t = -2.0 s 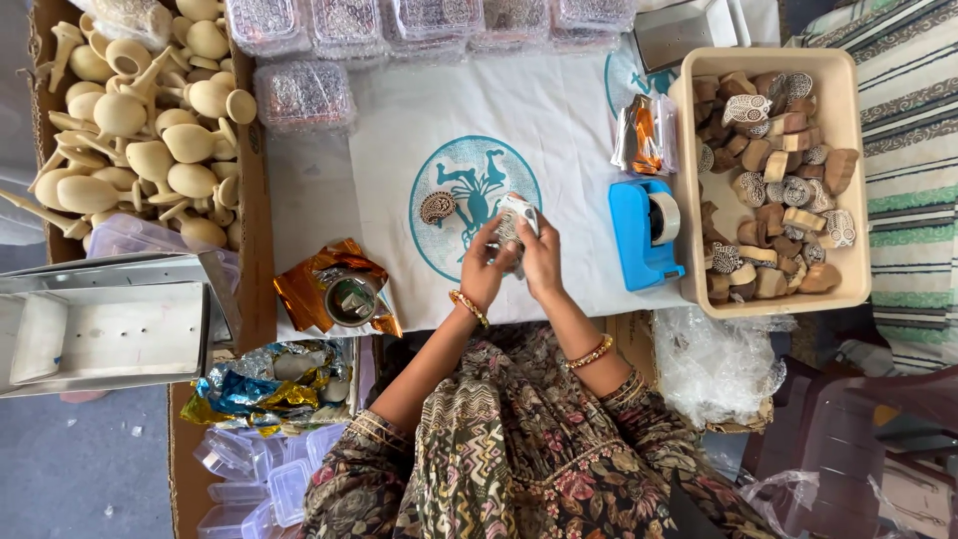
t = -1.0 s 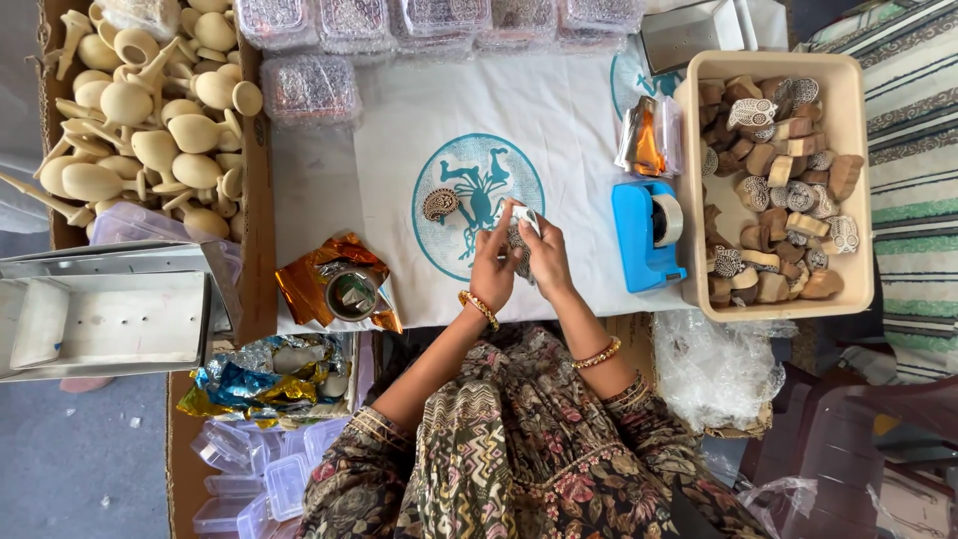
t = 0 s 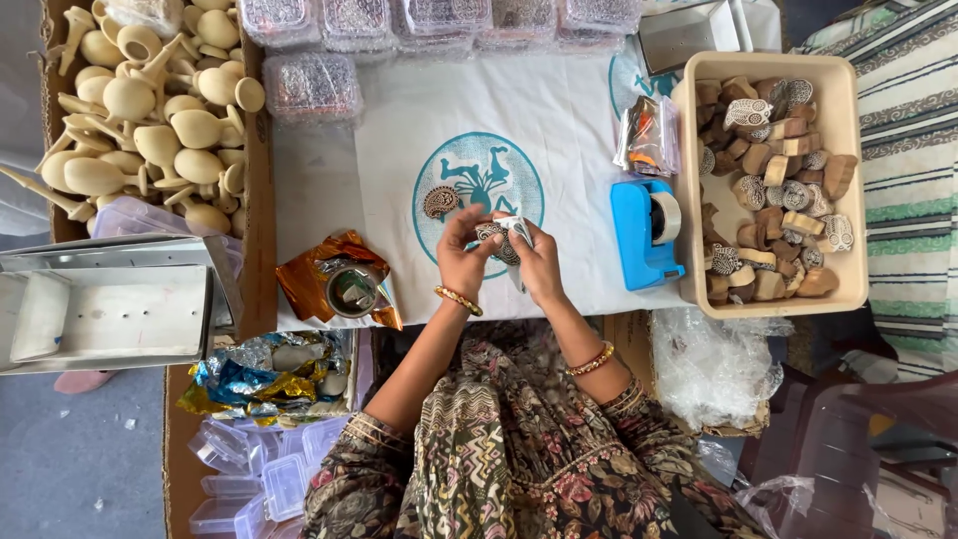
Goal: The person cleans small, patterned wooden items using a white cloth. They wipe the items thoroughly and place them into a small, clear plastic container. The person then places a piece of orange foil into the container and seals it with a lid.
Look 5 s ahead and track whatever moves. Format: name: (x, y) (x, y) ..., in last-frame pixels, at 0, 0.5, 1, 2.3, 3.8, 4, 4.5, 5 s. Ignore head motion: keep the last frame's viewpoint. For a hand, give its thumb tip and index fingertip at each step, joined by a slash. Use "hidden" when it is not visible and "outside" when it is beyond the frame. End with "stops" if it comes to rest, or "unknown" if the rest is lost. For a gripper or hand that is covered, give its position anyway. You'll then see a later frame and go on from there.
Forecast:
folded white cloth: (515, 231) (522, 215) (491, 238) (491, 215) (496, 208) (493, 229) (506, 220) (502, 211)
oval carved wooden stamp: (497, 241) (508, 237) hidden (482, 239) (482, 222) (470, 219) (492, 235) (504, 238)
left hand: (497, 236)/(476, 207) (524, 251)/(497, 199) (482, 233)/(491, 221) (464, 228)/(483, 219) (476, 221)/(491, 222) (456, 218)/(475, 215) (482, 230)/(497, 232) (496, 236)/(505, 234)
right hand: (510, 228)/(497, 214) (519, 215)/(505, 200) (485, 241)/(479, 211) (492, 220)/(481, 197) (500, 217)/(487, 195) (491, 240)/(483, 211) (512, 230)/(494, 222) (519, 210)/(499, 194)

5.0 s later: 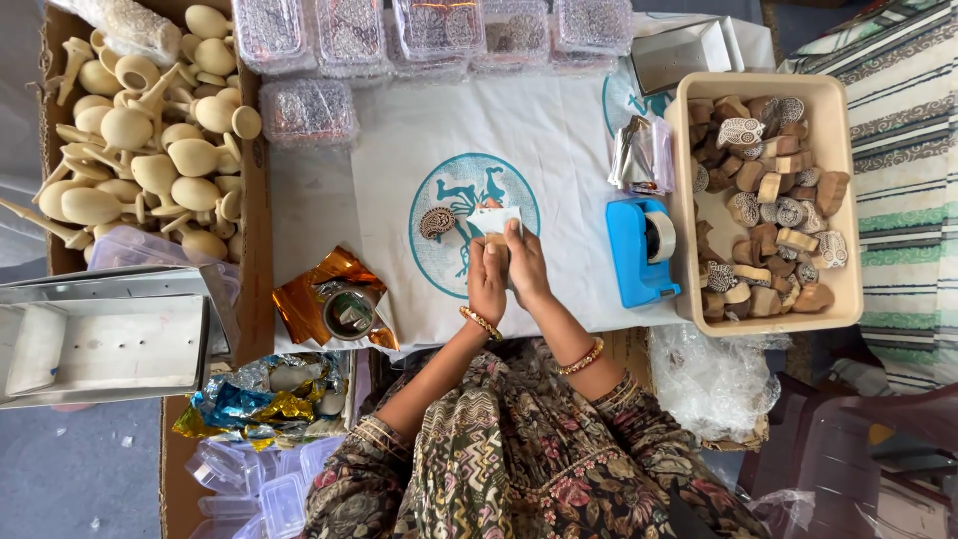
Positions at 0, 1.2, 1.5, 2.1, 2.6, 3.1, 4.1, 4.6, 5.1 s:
folded white cloth: (493, 220) (510, 222) (502, 215) (503, 222) (491, 242) (495, 229) (505, 228) (481, 241) (497, 221)
oval carved wooden stamp: (495, 247) (487, 225) (487, 228) (481, 226) (447, 225) (488, 251) (479, 240) (463, 250) (490, 255)
left hand: (487, 245)/(496, 243) (496, 237)/(481, 219) (499, 241)/(481, 222) (492, 238)/(476, 220) (464, 221)/(442, 215) (499, 270)/(485, 238) (478, 235)/(456, 216) (452, 224)/(429, 221) (484, 244)/(488, 234)
right hand: (509, 219)/(489, 204) (514, 234)/(495, 235) (510, 221)/(490, 215) (506, 228)/(490, 229) (501, 242)/(483, 242) (498, 232)/(480, 224) (506, 232)/(493, 215) (481, 250)/(470, 231) (493, 224)/(486, 202)

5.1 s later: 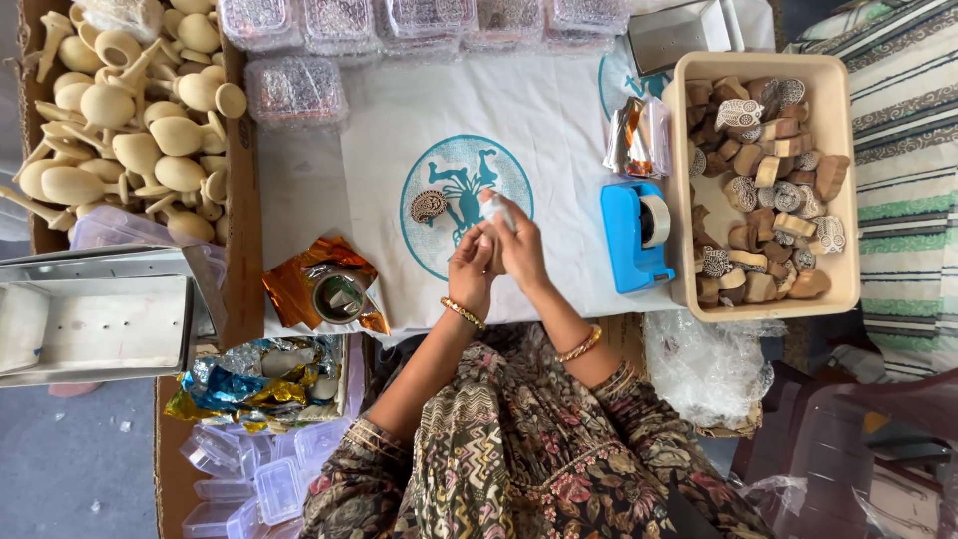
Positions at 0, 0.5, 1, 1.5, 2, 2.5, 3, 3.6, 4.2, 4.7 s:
folded white cloth: (497, 211) (486, 231) (484, 204) (491, 197) (496, 208) (492, 209) (507, 201) (496, 221) (495, 219) (498, 228)
oval carved wooden stamp: (489, 246) (471, 236) (477, 232) (486, 232) (475, 225) (472, 227) (505, 244) (485, 239) (476, 245) (497, 253)
left hand: (483, 234)/(488, 224) (475, 229)/(470, 213) (487, 236)/(473, 217) (491, 235)/(477, 213) (486, 227)/(469, 207) (474, 225)/(460, 212) (515, 249)/(499, 224) (495, 238)/(474, 222) (476, 228)/(443, 220) (494, 245)/(480, 222)
right hand: (493, 214)/(485, 191) (486, 237)/(488, 204) (496, 213)/(485, 195) (512, 205)/(489, 209) (501, 219)/(481, 217) (497, 226)/(483, 217) (522, 200)/(506, 210) (499, 225)/(485, 210) stops

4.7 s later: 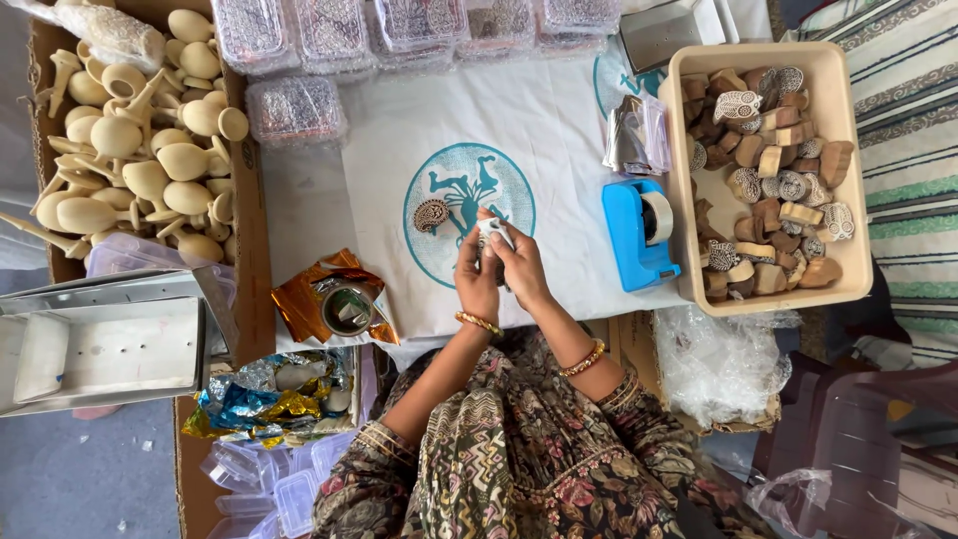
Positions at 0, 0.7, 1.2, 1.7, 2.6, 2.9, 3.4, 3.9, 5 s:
folded white cloth: (494, 231) (507, 230) (496, 218) (485, 221) (536, 254) (535, 248) (479, 211) (503, 212) (490, 208)
oval carved wooden stamp: (488, 255) (485, 236) (484, 242) (477, 251) (470, 206) (465, 200) stops
paisley carved wooden stamp: (430, 216) (430, 216) (430, 216) (430, 216) (430, 216) (418, 209) (454, 215) (504, 219) (497, 182)
left hand: (492, 248)/(477, 226) (490, 236)/(467, 219) (480, 233)/(471, 214) (478, 242)/(467, 224) (471, 212)/(473, 187) (435, 224)/(427, 202) (473, 226)/(460, 204) (504, 241)/(489, 213) (465, 203)/(441, 179)
right hand: (491, 233)/(480, 215) (502, 231)/(493, 216) (495, 224)/(482, 207) (489, 221)/(474, 207) (540, 251)/(533, 250) (537, 244)/(531, 241) (482, 223)/(471, 220) (511, 212)/(495, 215) (496, 218)/(486, 228)

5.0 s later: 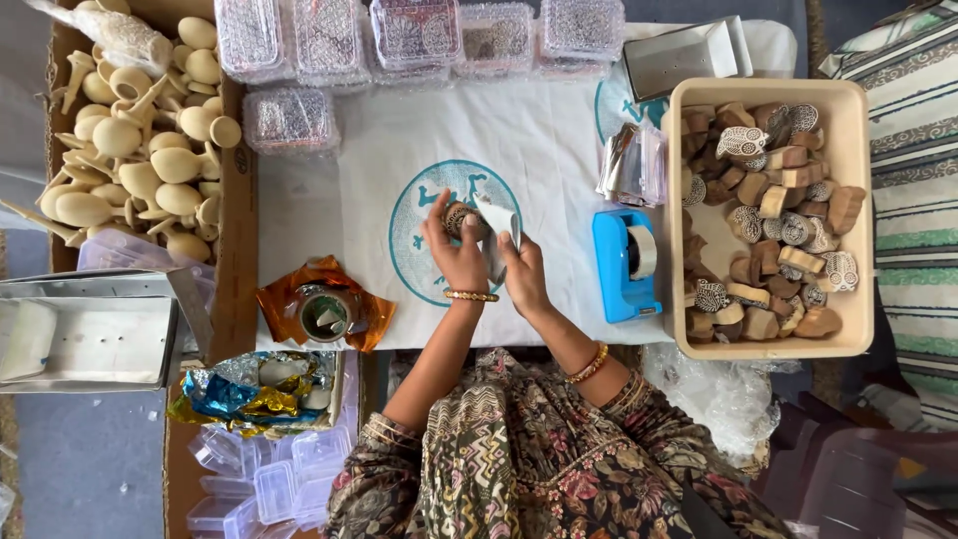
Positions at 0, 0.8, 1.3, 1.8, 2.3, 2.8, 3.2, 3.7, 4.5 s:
folded white cloth: (498, 223) (509, 212) (500, 217) (497, 212) (500, 207) (515, 202) (496, 220) (491, 223) (507, 208)
paisley carved wooden stamp: (460, 220) (480, 221) (463, 224) (464, 219) (481, 228) (497, 233) (471, 225) (474, 229) (490, 244)
left hand: (472, 218)/(450, 193) (489, 224)/(463, 204) (471, 215)/(450, 205) (482, 217)/(443, 191) (497, 231)/(474, 209) (506, 233)/(491, 208) (482, 224)/(472, 205) (481, 222)/(479, 208) (480, 215)/(485, 222)
right hand: (503, 234)/(494, 243) (512, 224)/(500, 214) (502, 237)/(496, 207) (496, 233)/(489, 213) (505, 222)/(494, 229) (526, 208)/(510, 214) (498, 236)/(486, 226) (495, 239)/(492, 206) (522, 216)/(501, 220)

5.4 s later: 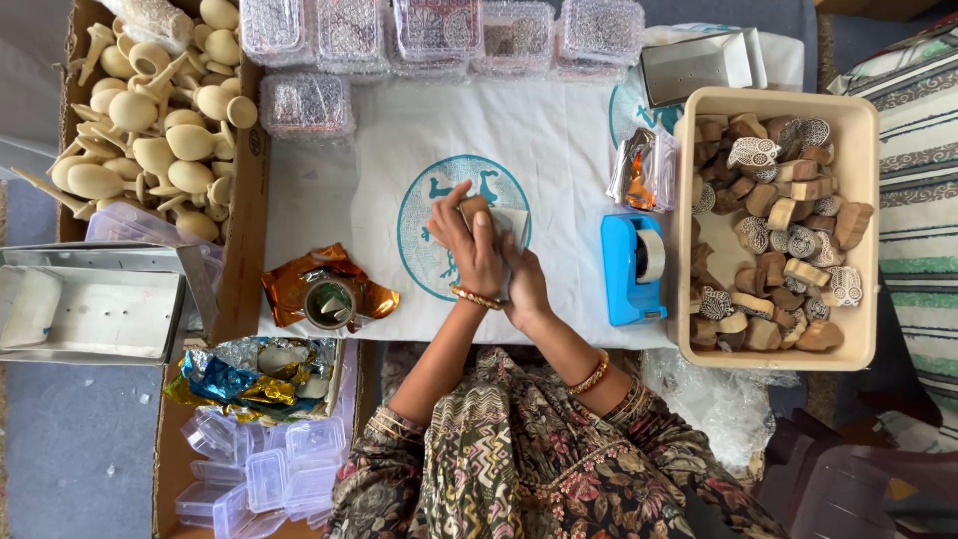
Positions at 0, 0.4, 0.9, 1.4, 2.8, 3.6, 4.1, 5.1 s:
folded white cloth: (509, 228) (541, 203) (519, 225) (497, 233) (572, 199) hidden hidden hidden
paisley carved wooden stamp: (473, 213) (507, 224) (485, 204) (476, 200) (505, 228) (510, 231) (504, 230) (501, 241)
left hand: (489, 214)/(472, 185) (518, 235)/(481, 207) (496, 222)/(474, 193) (491, 216)/(475, 182) (489, 228)/(511, 208) (501, 229)/(512, 206) (502, 231)/(504, 203) (496, 246)/(506, 208)
right hand: (511, 235)/(486, 236) (556, 204)/(535, 199) (515, 236)/(500, 236) (494, 254)/(498, 213) (571, 207)/(577, 183) (538, 231)/(529, 208) (529, 237)/(528, 222) (514, 260)/(518, 225)

